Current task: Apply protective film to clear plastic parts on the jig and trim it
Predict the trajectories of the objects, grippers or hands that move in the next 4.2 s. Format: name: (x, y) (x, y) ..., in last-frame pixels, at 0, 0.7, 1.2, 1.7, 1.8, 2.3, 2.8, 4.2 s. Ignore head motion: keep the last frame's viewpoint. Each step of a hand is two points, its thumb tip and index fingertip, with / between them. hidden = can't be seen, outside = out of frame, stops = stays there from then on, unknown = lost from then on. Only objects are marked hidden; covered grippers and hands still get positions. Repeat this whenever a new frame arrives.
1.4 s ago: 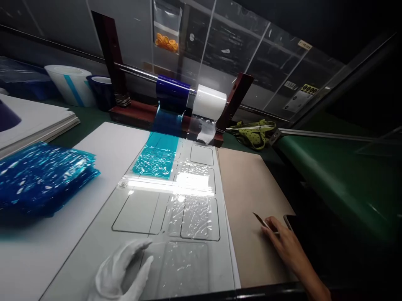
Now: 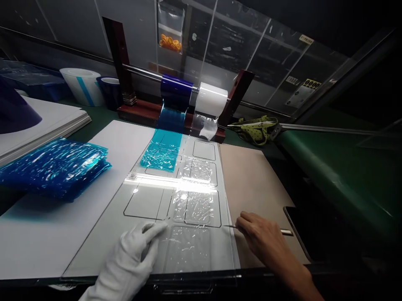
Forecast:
metal craft knife: (259, 229) (205, 179) (210, 180) (235, 186) (239, 187) (220, 182) (187, 169) outside
left hand: (154, 237)/(166, 223) (167, 192)/(180, 186) (165, 192)/(181, 183) unknown
right hand: (245, 224)/(243, 234) (195, 177)/(195, 182) (201, 178)/(200, 184) (223, 182)/(223, 189) (227, 183)/(227, 190) (207, 176)/(206, 180) (182, 166)/(182, 171) outside

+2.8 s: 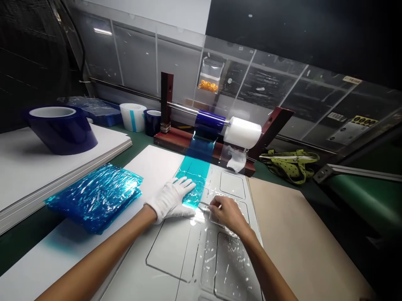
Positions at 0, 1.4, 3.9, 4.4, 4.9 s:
metal craft knife: (217, 209) outside hidden outside outside
blue protective film roll with trailing strip: (209, 125) (222, 139) (211, 125) stops
left hand: (195, 213)/(196, 184) outside (165, 207)/(160, 199) (162, 235)/(159, 205) (187, 284)/(191, 257)
right hand: (212, 205)/(211, 210) outside unknown

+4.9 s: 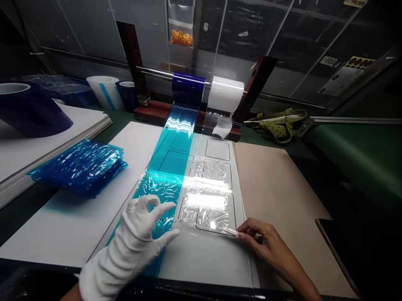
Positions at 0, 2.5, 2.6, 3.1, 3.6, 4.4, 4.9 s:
metal craft knife: (251, 237) (185, 229) (173, 226) (165, 218) (223, 229) (173, 169) (207, 180)
clear plastic part: (206, 211) (154, 198) stops
left hand: (170, 223)/(170, 204) (106, 234)/(118, 223) (107, 238)/(118, 226) (107, 239)/(115, 228) unknown
right hand: (239, 231)/(239, 239) (170, 223)/(165, 228) (161, 220)/(155, 227) (154, 215)/(148, 224) (203, 219)/(206, 224) (164, 167)/(161, 172) (196, 177)/(195, 182)

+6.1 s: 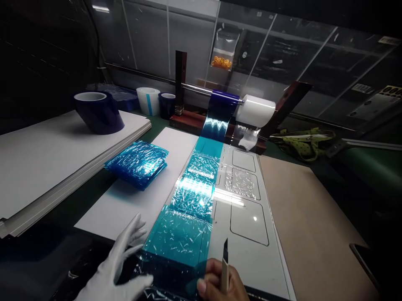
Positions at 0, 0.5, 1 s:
left hand: (155, 263)/(142, 218) (119, 135)/(121, 137) (158, 170)/(145, 147)

